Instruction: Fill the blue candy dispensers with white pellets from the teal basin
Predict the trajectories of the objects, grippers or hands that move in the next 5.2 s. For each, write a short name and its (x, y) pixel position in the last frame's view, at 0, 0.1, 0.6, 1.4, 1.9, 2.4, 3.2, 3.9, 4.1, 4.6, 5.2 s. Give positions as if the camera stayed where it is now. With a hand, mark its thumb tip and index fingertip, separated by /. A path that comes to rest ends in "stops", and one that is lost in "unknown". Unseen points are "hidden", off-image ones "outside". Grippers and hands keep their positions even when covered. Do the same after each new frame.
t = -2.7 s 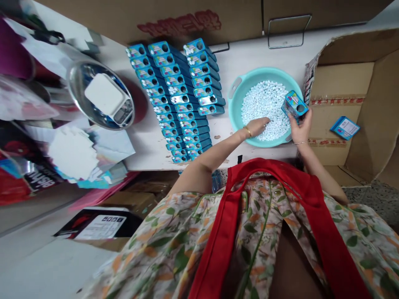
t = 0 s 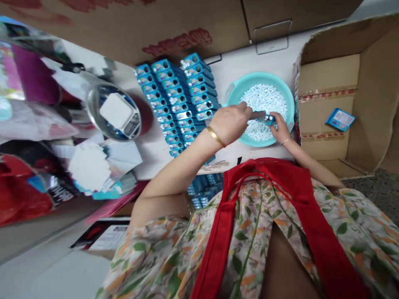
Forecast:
metal scoop: (257, 115) (264, 116) (241, 120) (210, 115) (232, 112) (226, 100) (238, 106) (250, 112) (253, 111) (253, 102) (255, 99)
teal basin of white pellets: (260, 109) (260, 109) (260, 109) (260, 109) (259, 102) (255, 99) stops
blue candy dispenser: (267, 119) (262, 122) (238, 127) (214, 123) (209, 124) stops
blue candy dispenser: (340, 120) (340, 120) (338, 118) (314, 112) (281, 145) (279, 138) (277, 104) (272, 102) (266, 107) (269, 108) (276, 98)
left hand: (249, 123)/(252, 115) (252, 130)/(257, 113) (230, 133)/(229, 125) (219, 128)/(210, 121) (240, 124)/(231, 124) (226, 118)/(224, 109) (249, 117)/(257, 109) (240, 120)/(246, 110) (244, 117)/(248, 109) (240, 106)/(244, 106) (249, 107)/(254, 100)
right hand: (268, 126)/(266, 115) (264, 129)/(262, 119) (327, 120)/(344, 108) (328, 109)/(314, 99) (290, 134)/(280, 125) (285, 136)/(282, 128) (277, 113)/(286, 104) (277, 113)/(277, 100) (273, 118)/(269, 105) (274, 117)/(272, 105) (280, 111)/(284, 99)

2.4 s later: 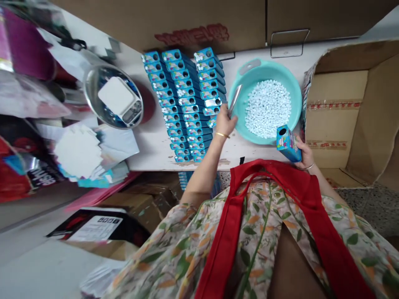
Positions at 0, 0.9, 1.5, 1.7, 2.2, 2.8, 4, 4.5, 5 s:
metal scoop: (235, 99) (248, 107) (260, 115) (263, 114) (265, 105) (263, 101) hidden (267, 108) (266, 119)
blue candy dispenser: (289, 144) (288, 109) (283, 107) (276, 111) (279, 113) (287, 103) (277, 114) (285, 105) (286, 104)
left hand: (233, 117)/(232, 108) (256, 118)/(263, 111) (250, 121)/(256, 112) (253, 118)/(258, 111) (252, 108)/(255, 108) (257, 108)/(262, 102) (265, 118)/(269, 115) (259, 113)/(263, 113) (255, 121)/(260, 117)
right hand: (293, 142)/(290, 134) (286, 119)/(295, 110) (285, 118)/(286, 106) (281, 122)/(279, 109) (281, 122)/(281, 110) (288, 116)/(293, 105) (279, 123)/(278, 112) (284, 116)/(290, 106) (285, 115)/(290, 104)

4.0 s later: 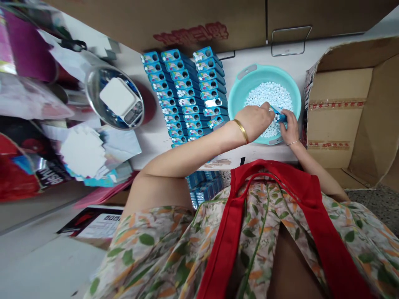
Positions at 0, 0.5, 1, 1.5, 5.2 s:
metal scoop: hidden (268, 107) (267, 119) hidden (254, 127)
blue candy dispenser: (278, 115) (286, 106) (288, 104) (276, 113) (216, 129)
left hand: (265, 119)/(269, 116) (260, 113)/(264, 112) (256, 122)/(261, 117) (267, 114)/(267, 117) (245, 130)/(247, 129)
right hand: (280, 123)/(279, 112) (285, 116)/(291, 106) (286, 115)/(291, 103) (278, 122)/(277, 110) (318, 144)/(298, 147)

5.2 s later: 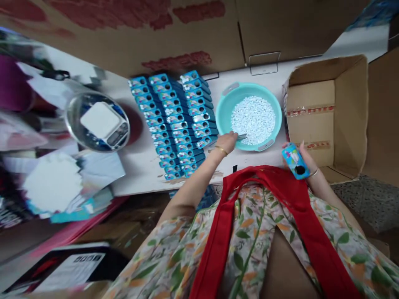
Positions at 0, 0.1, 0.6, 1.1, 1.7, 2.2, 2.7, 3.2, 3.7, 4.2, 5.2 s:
metal scoop: (241, 137) (244, 136) (246, 131) (247, 125) (253, 128) (245, 109) (256, 127) (247, 130) (249, 113) hidden hidden
blue candy dispenser: (295, 161) (285, 169) (284, 145) (271, 129) (262, 132) (269, 133) (265, 134) (261, 134) (266, 132) (275, 131) (262, 130)
left hand: (233, 140)/(235, 139) (238, 138)/(241, 138) (256, 131)/(256, 128) (237, 129)/(239, 123) (243, 129)/(245, 131) (237, 116)/(240, 115) (250, 131)/(253, 127) (236, 134)/(241, 129) (238, 122)/(243, 118) (253, 135)/(259, 131) (251, 130)/(256, 124)
right hand: (297, 144)/(282, 149) (291, 157)/(281, 155) (283, 152)/(282, 146) (270, 138)/(273, 128) (268, 140)/(264, 129) (266, 142)/(270, 130) unknown

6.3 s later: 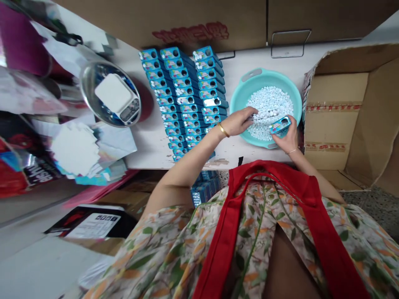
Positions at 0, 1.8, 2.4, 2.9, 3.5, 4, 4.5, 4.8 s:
metal scoop: (265, 115) hidden (254, 128) (257, 131) (254, 108) (257, 113) (262, 120) (273, 124)
blue candy dispenser: (280, 125) hidden hidden (215, 134) stops
blue candy dispenser: hidden hidden hidden (338, 121) (295, 163) (298, 140) (281, 125) (280, 127)
right hand: (272, 134)/(286, 116) outside unknown

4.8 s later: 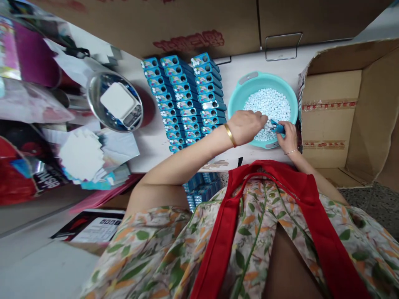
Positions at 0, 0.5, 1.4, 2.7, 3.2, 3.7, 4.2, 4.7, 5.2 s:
metal scoop: (269, 123) (261, 103) (263, 121) (270, 128) (266, 116) (260, 99) (262, 109) (264, 120) (241, 129)
blue candy dispenser: (277, 127) (283, 121) (277, 119) hidden (275, 119) (276, 119) (286, 111) (279, 115) (271, 121)
left hand: (258, 125)/(262, 126) (250, 108)/(255, 107) (249, 125)/(255, 121) (262, 133)/(266, 128) (255, 122)/(261, 119) (249, 106)/(254, 101) (262, 133)/(269, 130) (251, 124)/(257, 120) (261, 123)/(262, 127)
right hand: (278, 134)/(276, 125) (283, 128)/(287, 119) (281, 129)/(280, 117) unknown

